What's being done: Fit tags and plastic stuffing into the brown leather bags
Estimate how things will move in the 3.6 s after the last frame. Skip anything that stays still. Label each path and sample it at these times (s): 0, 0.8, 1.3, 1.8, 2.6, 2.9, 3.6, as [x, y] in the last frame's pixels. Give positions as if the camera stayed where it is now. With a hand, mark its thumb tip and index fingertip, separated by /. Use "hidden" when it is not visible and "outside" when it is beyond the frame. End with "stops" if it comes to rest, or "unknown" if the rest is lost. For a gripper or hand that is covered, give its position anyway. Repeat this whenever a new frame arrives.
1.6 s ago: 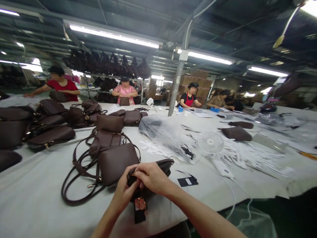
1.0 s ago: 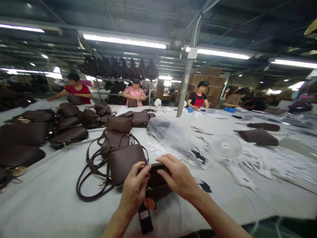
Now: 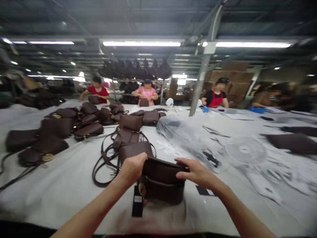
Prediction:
brown leather bag: [163, 181] [161, 184] [173, 163] [187, 144] [208, 116] stops
brown leather bag: [135, 152] [135, 152] [135, 152] [135, 152] [147, 159] [147, 182] [142, 177]
left hand: [143, 161]/[146, 163] [141, 160]/[138, 161] unknown
right hand: [179, 176]/[173, 163] [168, 178]/[170, 172] [189, 171]/[193, 170] unknown

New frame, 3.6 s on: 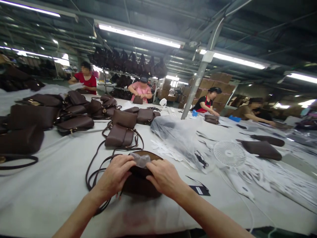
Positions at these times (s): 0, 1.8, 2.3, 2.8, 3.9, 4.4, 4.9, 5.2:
brown leather bag: [142, 177] [141, 165] [141, 165] [148, 171] [153, 172] [152, 173] stops
black hang tag: [200, 190] [200, 190] [198, 185] [187, 189] hidden hidden hidden hidden
right hand: [149, 176]/[150, 172] [200, 154]/[202, 153] [200, 178]/[200, 178] [192, 164]/[194, 170] [127, 150]/[130, 153] [126, 154]/[129, 156] [118, 160]/[119, 163] [120, 158]/[121, 162]

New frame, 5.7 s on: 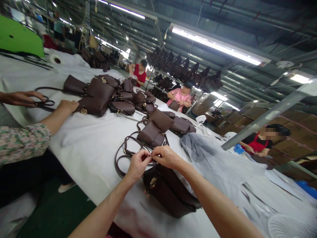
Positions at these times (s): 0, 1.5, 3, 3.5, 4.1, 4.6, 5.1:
black hang tag: hidden hidden hidden [153, 159] [165, 152] [158, 152] [149, 154]
left hand: [153, 158]/[151, 158] [154, 158]/[154, 158] [147, 163]/[147, 160] [148, 159]/[147, 158] [161, 154]/[161, 148] [157, 156]/[157, 148] [151, 153]/[151, 148]
right hand: [154, 157]/[153, 162] [155, 159]/[156, 162] [163, 161]/[161, 164] [159, 164]/[155, 165] [166, 142]/[165, 147] [154, 146]/[157, 149] [150, 155]/[146, 155]

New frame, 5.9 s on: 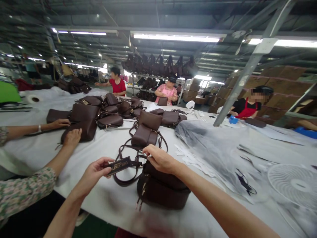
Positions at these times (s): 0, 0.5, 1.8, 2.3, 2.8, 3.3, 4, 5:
brown leather bag: [163, 186] [169, 190] [182, 208] [172, 191] [165, 191] [156, 183] [156, 184] [159, 182]
black hang tag: [120, 165] [131, 177] stops
left hand: [115, 168]/[117, 162] [106, 205]/[109, 200] [158, 136]/[153, 135] [151, 117]/[146, 113] [154, 117]/[155, 109] unknown
right hand: [149, 159]/[143, 156] [153, 176]/[143, 153] [180, 101]/[182, 102] [223, 161]/[224, 160] [142, 126]/[141, 128] [169, 137]/[167, 137] [160, 129]/[164, 131] [163, 136]/[162, 138]

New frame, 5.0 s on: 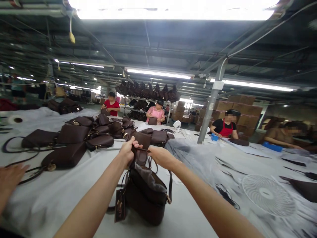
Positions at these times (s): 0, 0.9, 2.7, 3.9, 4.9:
brown leather bag: [146, 195] [148, 195] [162, 190] [161, 194] [153, 199]
white paper strip: hidden hidden [202, 193] [208, 233] [155, 156]
left hand: [137, 135]/[133, 142] [154, 160]/[150, 158] [155, 160]/[146, 165] [161, 163]/[153, 163] [157, 167]/[159, 166]
right hand: [151, 154]/[151, 156] [156, 150]/[153, 141] [207, 209]/[207, 209] [196, 218]/[198, 224] [162, 153]/[161, 160]

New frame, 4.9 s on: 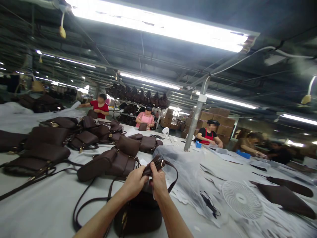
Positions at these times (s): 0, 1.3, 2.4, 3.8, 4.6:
brown leather bag: [140, 213] [142, 209] [148, 206] [149, 208] [150, 207]
white paper strip: [144, 164] hidden [150, 191] [154, 174] [154, 175]
left hand: [146, 177]/[147, 175] [154, 174]/[154, 157] [153, 171]/[153, 179] [151, 173]/[157, 167] [151, 175]/[153, 171]
right hand: [151, 161]/[150, 168] [154, 164]/[150, 172] [157, 170]/[154, 170] [154, 172]/[155, 175] [155, 172]/[157, 165]

